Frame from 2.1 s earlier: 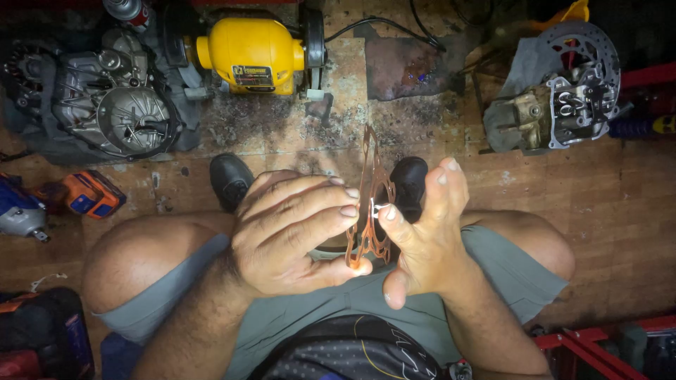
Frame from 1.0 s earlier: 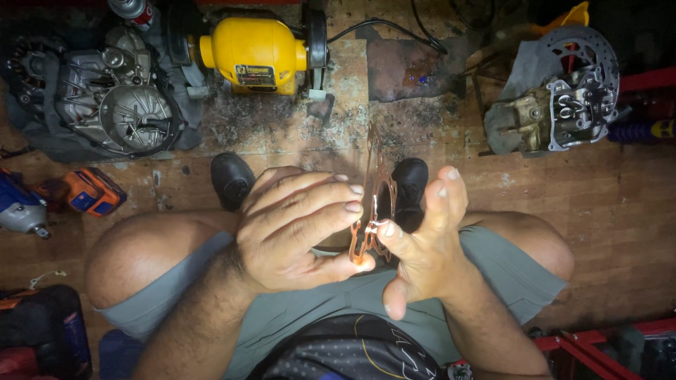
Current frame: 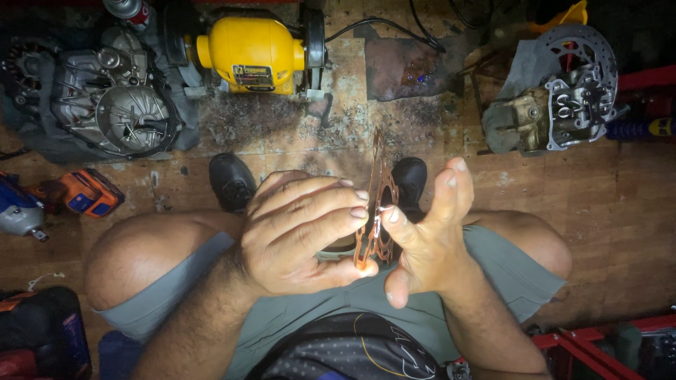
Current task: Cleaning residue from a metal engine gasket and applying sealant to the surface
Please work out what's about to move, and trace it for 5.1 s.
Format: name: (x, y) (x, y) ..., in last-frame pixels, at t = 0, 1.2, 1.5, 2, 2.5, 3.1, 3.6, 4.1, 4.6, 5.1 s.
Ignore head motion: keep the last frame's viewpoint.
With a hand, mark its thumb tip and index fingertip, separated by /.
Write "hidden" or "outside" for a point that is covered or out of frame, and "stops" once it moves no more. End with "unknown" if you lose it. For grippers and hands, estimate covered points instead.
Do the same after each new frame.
left hand: (375, 263)/(361, 214) (377, 268)/(363, 220) (376, 271)/(364, 221) (377, 273)/(365, 223) (377, 278)/(364, 226) (376, 280)/(360, 226) (372, 278)/(355, 224) stops
right hand: (396, 308)/(391, 214) (405, 297)/(401, 200) (406, 291)/(402, 196) (403, 285)/(397, 192) (409, 280)/(405, 186) (408, 278)/(405, 186) (406, 281)/(397, 190) (409, 291)/(403, 197) (404, 296)/(395, 205) (404, 299)/(393, 211)

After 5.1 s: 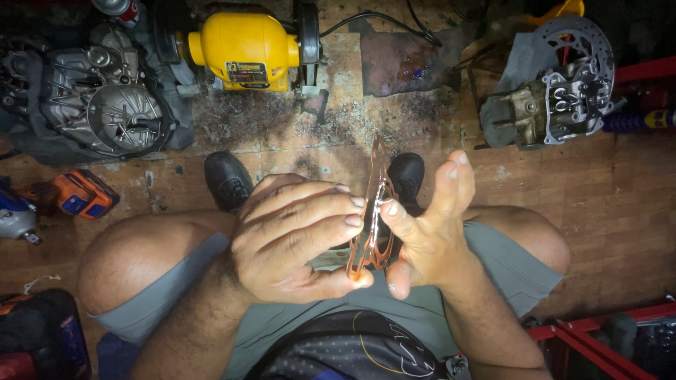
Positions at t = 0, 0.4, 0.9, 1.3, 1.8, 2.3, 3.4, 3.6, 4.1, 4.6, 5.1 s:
left hand: (370, 277)/(355, 222) (369, 278)/(351, 224) (371, 282)/(354, 227) (369, 285)/(353, 230) (370, 289)/(353, 233) (371, 292)/(356, 236) (368, 294)/(350, 236) (365, 292)/(348, 234) (361, 289)/(344, 231) (359, 287)/(342, 229) (356, 287)/(338, 229)
right hand: (403, 298)/(391, 210) (435, 284)/(413, 180) (450, 283)/(402, 184) (449, 284)/(408, 185) (448, 280)/(403, 181) (447, 275)/(406, 176) (447, 271)/(408, 173) (447, 273)/(403, 176) (456, 282)/(407, 183) (454, 289)/(402, 192) (453, 289)/(400, 192)

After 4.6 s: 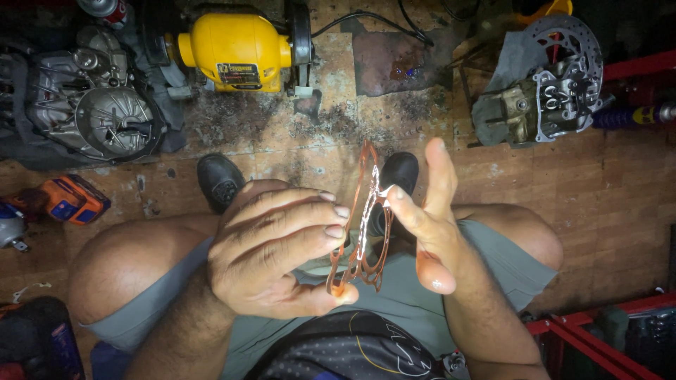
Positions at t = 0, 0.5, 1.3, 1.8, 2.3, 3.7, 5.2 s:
left hand: (354, 291)/(335, 234) (351, 292)/(331, 233) (344, 290)/(321, 232) (342, 291)/(318, 230) (343, 293)/(319, 233) (353, 295)/(333, 238) (348, 289)/(327, 227)
right hand: (449, 290)/(396, 194) (448, 290)/(394, 194) (438, 288)/(389, 194) (447, 286)/(394, 190) (442, 281)/(391, 189) (438, 280)/(393, 188) (441, 303)/(397, 209)

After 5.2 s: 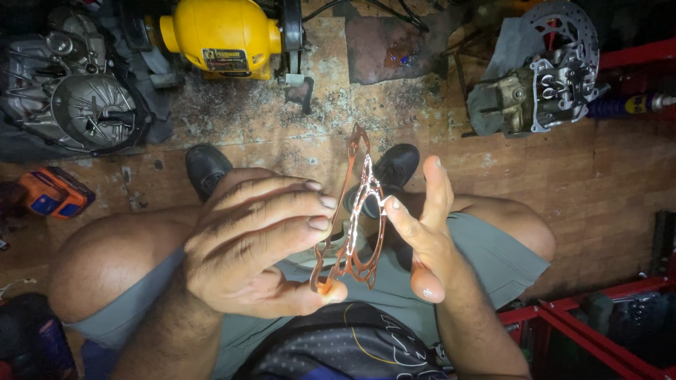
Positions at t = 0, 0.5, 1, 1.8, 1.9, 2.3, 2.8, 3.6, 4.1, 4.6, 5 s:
right hand: (437, 299)/(392, 203) (445, 307)/(397, 209) (440, 299)/(392, 206) (442, 294)/(402, 199) (441, 294)/(402, 196) (440, 294)/(398, 195) (449, 294)/(409, 193) (438, 291)/(403, 198) (436, 289)/(401, 199) (440, 296)/(400, 208) (441, 305)/(397, 215)

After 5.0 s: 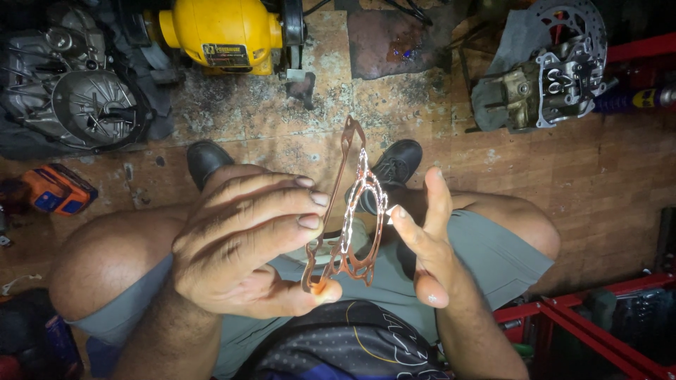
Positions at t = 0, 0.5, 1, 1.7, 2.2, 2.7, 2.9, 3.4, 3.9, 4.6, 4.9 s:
right hand: (441, 303)/(398, 212) (447, 301)/(400, 208) (446, 307)/(395, 212) (452, 318)/(397, 222) (449, 328)/(391, 233) (447, 325)/(392, 231) (453, 324)/(395, 224) (446, 316)/(392, 216) (450, 316)/(406, 218) (447, 331)/(398, 232) (448, 335)/(396, 238)

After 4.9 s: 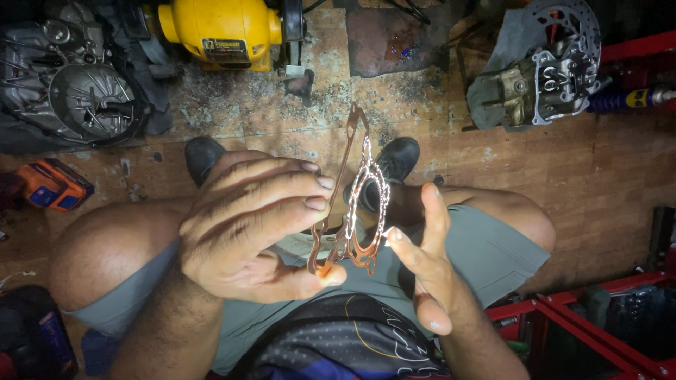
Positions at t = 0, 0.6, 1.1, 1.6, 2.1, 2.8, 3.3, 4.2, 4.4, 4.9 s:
left hand: (341, 273)/(317, 207) (341, 274)/(318, 208) (342, 272)/(319, 207) (342, 272)/(322, 206) (343, 268)/(322, 206) (343, 271)/(321, 207) (345, 268)/(322, 203) (351, 262)/(330, 205) stops
right hand: (445, 329)/(394, 233) (445, 340)/(387, 244) (447, 351)/(388, 255) (438, 347)/(381, 249) (444, 342)/(392, 240) (442, 328)/(387, 230) (451, 346)/(391, 244) (440, 350)/(383, 251) (434, 354)/(376, 250) (437, 358)/(383, 260)

